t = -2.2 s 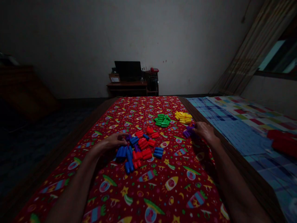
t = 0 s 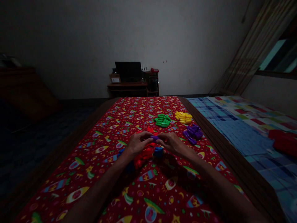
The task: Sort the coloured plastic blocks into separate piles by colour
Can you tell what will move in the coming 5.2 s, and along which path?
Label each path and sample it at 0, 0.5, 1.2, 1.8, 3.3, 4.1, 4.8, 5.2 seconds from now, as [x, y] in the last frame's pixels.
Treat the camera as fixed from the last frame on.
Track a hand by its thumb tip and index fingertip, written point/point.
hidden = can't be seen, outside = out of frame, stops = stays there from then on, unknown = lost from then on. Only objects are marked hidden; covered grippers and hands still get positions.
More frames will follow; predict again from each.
purple block: [136, 149] [136, 149] [136, 149] [136, 149] [172, 130] hidden hidden hidden
left hand: [154, 138]/[154, 137] [132, 131]/[134, 130] [138, 149]/[140, 147] [138, 142]/[137, 144] [155, 145]/[158, 141] [156, 149]/[160, 142] [126, 137]/[131, 132] [136, 135]/[141, 135]
right hand: [157, 139]/[156, 140] [187, 128]/[185, 129] [165, 139]/[165, 142] [164, 142]/[165, 144] [175, 128]/[174, 133] [190, 145]/[191, 149] [141, 137]/[138, 133] [150, 135]/[146, 134]

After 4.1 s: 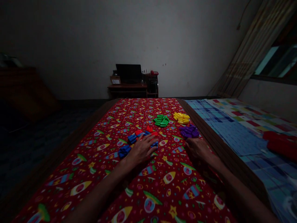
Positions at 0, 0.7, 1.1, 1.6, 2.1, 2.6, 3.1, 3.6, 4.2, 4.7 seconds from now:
red block: hidden hidden [148, 138] [159, 130] hidden hidden hidden hidden hidden hidden
red block: hidden hidden [151, 145] [151, 145] [158, 133] hidden hidden hidden hidden hidden
red block: hidden hidden hidden [137, 138] [137, 138] [139, 138] [142, 139] [158, 133] hidden hidden
red block: hidden hidden hidden [134, 144] [134, 144] [134, 144] [134, 144] [134, 144] [136, 145] [139, 138]
left hand: [154, 147]/[158, 141] [127, 136]/[131, 131] [136, 134]/[141, 134] [133, 134]/[138, 134] [133, 134]/[138, 133] [134, 135]/[139, 134] [138, 137]/[144, 136] [139, 140]/[142, 140] [138, 152]/[137, 146] [146, 146]/[142, 140]
right hand: [187, 144]/[188, 148] [141, 136]/[138, 132] [149, 134]/[146, 133] [160, 135]/[157, 134] [157, 137]/[153, 133] [157, 135]/[154, 135] [149, 138]/[148, 133] [159, 132]/[158, 131] [149, 138]/[146, 139] [143, 142]/[141, 141]

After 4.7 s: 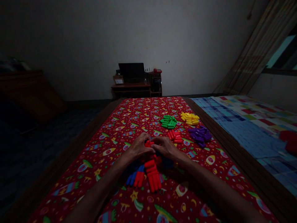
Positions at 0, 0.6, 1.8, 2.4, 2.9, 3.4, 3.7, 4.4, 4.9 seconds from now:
red block: [149, 144] [178, 134] hidden hidden hidden hidden hidden hidden hidden
red block: [150, 164] [152, 161] [171, 133] hidden hidden hidden hidden hidden hidden
red block: [152, 170] [152, 170] [153, 170] [169, 131] hidden hidden hidden hidden hidden
red block: [158, 160] [158, 160] [158, 160] [158, 160] [159, 160] [153, 140] [147, 135] [179, 130] hidden
blue block: [159, 152] [159, 152] [159, 152] [159, 152] [159, 146] [159, 140] [158, 145] [157, 161] [157, 161]
left hand: [154, 150]/[150, 143] [156, 166]/[157, 160] [148, 169]/[150, 166] [156, 152]/[159, 146] [157, 164]/[161, 160] [155, 143]/[157, 139] [149, 138]/[149, 135] [151, 140]/[154, 139] [152, 142]/[156, 142]
right hand: [151, 146]/[149, 145] [178, 135]/[176, 136] [171, 132]/[172, 134] [167, 131]/[170, 136] [181, 135]/[183, 137] [160, 141]/[163, 146] [158, 150]/[162, 152] [178, 126]/[175, 127] [175, 130]/[173, 133]

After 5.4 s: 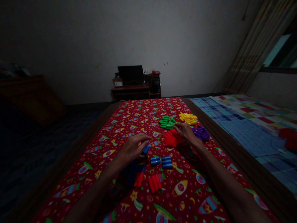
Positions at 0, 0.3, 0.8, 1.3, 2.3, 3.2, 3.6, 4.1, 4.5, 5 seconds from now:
red block: [155, 183] [155, 183] [157, 180] [150, 157] [176, 132] hidden hidden hidden hidden hidden
red block: [139, 180] hidden hidden hidden [137, 167] [140, 155] [166, 133] hidden hidden hidden
blue block: hidden hidden hidden hidden hidden hidden [152, 156] [153, 156] [149, 149] [193, 150]
left hand: [149, 141]/[153, 141] [146, 174]/[154, 169] [153, 191]/[161, 181] [150, 165]/[149, 151] [135, 176]/[140, 168] [137, 151]/[136, 149] [150, 168]/[152, 158] [143, 161]/[146, 154] [144, 162]/[147, 157] [140, 157]/[143, 150]
right hand: [174, 127]/[173, 130] [174, 126]/[174, 131] [172, 133]/[176, 139] [158, 142]/[159, 145] [173, 129]/[172, 133] [144, 155]/[144, 156] [167, 133]/[169, 133] [163, 137]/[162, 138] [153, 154]/[151, 153] [191, 147]/[189, 147]

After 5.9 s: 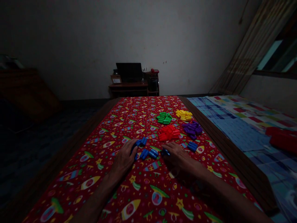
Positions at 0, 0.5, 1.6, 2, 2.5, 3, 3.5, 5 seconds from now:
blue block: [166, 152] [183, 146] hidden hidden hidden hidden hidden hidden
blue block: [154, 154] [154, 154] [160, 155] [181, 146] hidden hidden hidden hidden
blue block: hidden hidden hidden hidden [143, 158] [160, 165] [190, 145] hidden
blue block: hidden hidden hidden hidden hidden hidden [136, 156] [158, 150]
left hand: [137, 147]/[138, 141] [143, 143]/[144, 137] [156, 160]/[159, 149] [152, 160]/[155, 150] [145, 162]/[148, 153] [161, 168]/[162, 154] [139, 158]/[140, 149] [146, 156]/[150, 149]
right hand: [169, 156]/[162, 148] [181, 148]/[178, 144] [177, 154]/[173, 150] [183, 147]/[181, 145] [198, 141]/[196, 142] [164, 170]/[157, 166] [187, 145]/[186, 145] [163, 153]/[161, 153]

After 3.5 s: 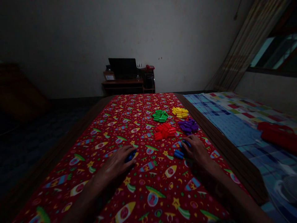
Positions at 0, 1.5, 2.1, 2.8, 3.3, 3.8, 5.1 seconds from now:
blue block: [131, 156] [153, 149] [177, 147] hidden hidden hidden hidden
blue block: hidden [139, 155] [141, 153] [177, 137] hidden hidden hidden
blue block: [117, 159] [117, 159] [117, 159] [122, 152] [126, 148] [163, 149] hidden
blue block: hidden [136, 168] [136, 168] [136, 168] [136, 168] [137, 170] [187, 154]
left hand: [134, 158]/[135, 149] [142, 156]/[145, 149] [143, 155]/[144, 144] [131, 151]/[133, 144] [130, 151]/[129, 144] [147, 158]/[149, 150] [148, 160]/[151, 150]
right hand: [184, 143]/[182, 143] [159, 152]/[156, 152] [179, 145]/[177, 149] [178, 136]/[176, 136] [177, 137]/[175, 138] [166, 152]/[162, 149] [192, 143]/[186, 139]

